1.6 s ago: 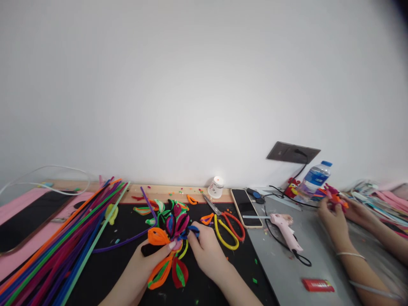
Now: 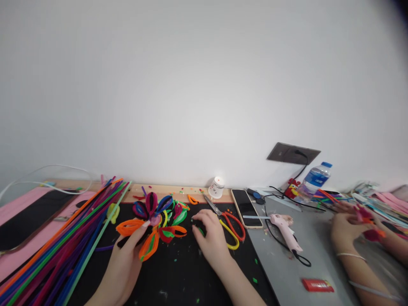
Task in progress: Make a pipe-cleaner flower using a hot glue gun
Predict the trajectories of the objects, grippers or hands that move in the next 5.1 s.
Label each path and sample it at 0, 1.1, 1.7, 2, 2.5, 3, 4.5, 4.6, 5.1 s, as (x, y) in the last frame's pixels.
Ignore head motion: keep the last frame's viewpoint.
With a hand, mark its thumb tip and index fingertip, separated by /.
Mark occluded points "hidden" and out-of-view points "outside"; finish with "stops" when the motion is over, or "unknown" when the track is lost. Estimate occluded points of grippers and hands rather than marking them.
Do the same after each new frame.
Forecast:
multicolored pipe-cleaner flower: (154, 223) (166, 231) (169, 234) (170, 234) (170, 234) (170, 234) (169, 237) stops
left hand: (149, 224)/(149, 218) (164, 229)/(160, 224) (169, 234)/(161, 226) (169, 234)/(162, 227) (169, 234)/(163, 229) (168, 235)/(163, 228) (174, 235)/(168, 228) (173, 234)/(167, 229) (174, 236)/(168, 232)
right hand: (197, 227)/(193, 220) (194, 226)/(196, 225) (190, 232)/(197, 237) (191, 233)/(198, 235) (191, 234)/(198, 235) (191, 233)/(196, 241) (186, 238)/(180, 246) (187, 238)/(181, 245) (186, 240)/(178, 241)

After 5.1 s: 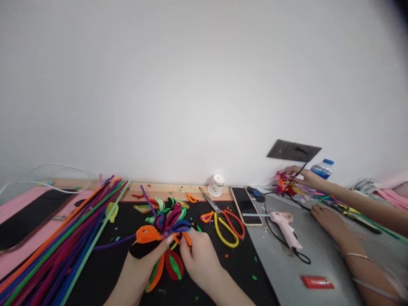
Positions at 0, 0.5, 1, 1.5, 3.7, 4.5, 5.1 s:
pink hot glue gun: (284, 225) (284, 225) (284, 225) (284, 225) (268, 212) (206, 241) (203, 242)
left hand: (172, 235)/(167, 231) (171, 236)/(164, 226) (178, 241)/(172, 232) (178, 237)/(173, 233) (172, 238)/(171, 225) (176, 244)/(174, 232) (176, 243)/(173, 228)
right hand: (185, 238)/(177, 240) (187, 236)/(180, 243) (188, 234)/(192, 241) (187, 233)/(186, 244) (256, 219)/(251, 217) (208, 253)/(204, 253) (207, 254)/(202, 257)

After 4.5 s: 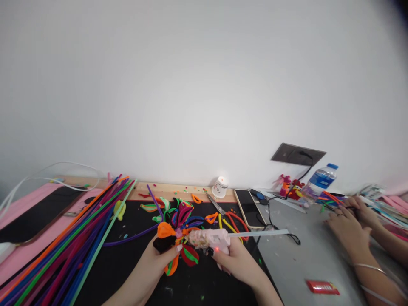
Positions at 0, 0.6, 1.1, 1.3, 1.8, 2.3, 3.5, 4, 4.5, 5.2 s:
multicolored pipe-cleaner flower: (178, 235) (178, 234) (179, 234) (178, 234) (178, 235) (178, 231) (155, 219) (163, 222) (170, 227) (172, 228)
pink hot glue gun: (214, 241) (212, 242) (211, 243) (211, 244) (217, 240) (292, 215) (284, 222) stops
orange pipe-cleaner petal with purple center: (212, 218) (212, 218) (212, 218) (212, 218) (212, 218) (212, 218) (212, 218) (207, 219) (202, 220) (193, 228)
left hand: (184, 243)/(181, 231) (184, 242)/(179, 228) (183, 241)/(177, 229) (183, 241)/(176, 227) (183, 241)/(179, 228) (185, 239)/(181, 226) (164, 221)/(156, 208) (171, 228)/(163, 219) (176, 234)/(167, 225) (177, 233)/(171, 227)
right hand: (214, 253)/(211, 253) (214, 254)/(208, 257) (213, 253)/(215, 259) (214, 254)/(218, 259) (216, 251)/(218, 256) (277, 220)/(278, 216) (253, 204)/(247, 199) (212, 212)/(205, 214) (206, 219)/(204, 210) (200, 231)/(205, 234)

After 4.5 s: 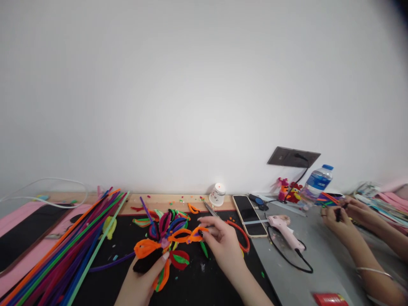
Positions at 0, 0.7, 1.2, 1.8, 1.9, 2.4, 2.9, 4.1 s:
orange pipe-cleaner petal with purple center: (198, 234) (188, 244) (184, 251) (181, 253) (181, 254) (177, 255) (178, 254) (181, 258)
left hand: (170, 252)/(162, 241) (172, 251)/(166, 243) (170, 253)/(164, 247) (174, 254)/(165, 246) (174, 253)/(166, 246) (172, 248)/(165, 241) (172, 247)/(163, 240) (176, 250)/(171, 232)
right hand: (203, 232)/(200, 223) (196, 246)/(202, 249) (195, 254)/(201, 256) (193, 257)/(199, 262) (192, 256)/(198, 261) (189, 255)/(195, 262) (188, 260)/(192, 266) (203, 237)/(197, 257)

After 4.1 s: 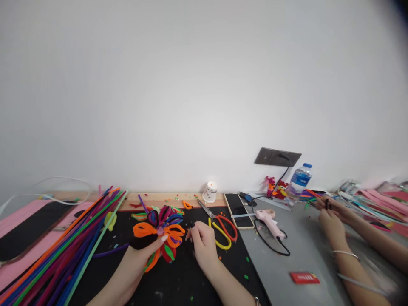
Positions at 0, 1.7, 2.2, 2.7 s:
multicolored pipe-cleaner flower: (160, 232) (173, 245) (172, 252) (170, 242)
orange pipe-cleaner petal with purple center: (174, 241) (176, 262) (172, 275) (175, 260)
left hand: (170, 233)/(165, 221) (177, 250)/(179, 237) (175, 261)/(178, 240) (174, 246)/(174, 237)
right hand: (194, 224)/(188, 241) (196, 222)/(191, 221) (186, 234)/(184, 237) (191, 225)/(191, 235)

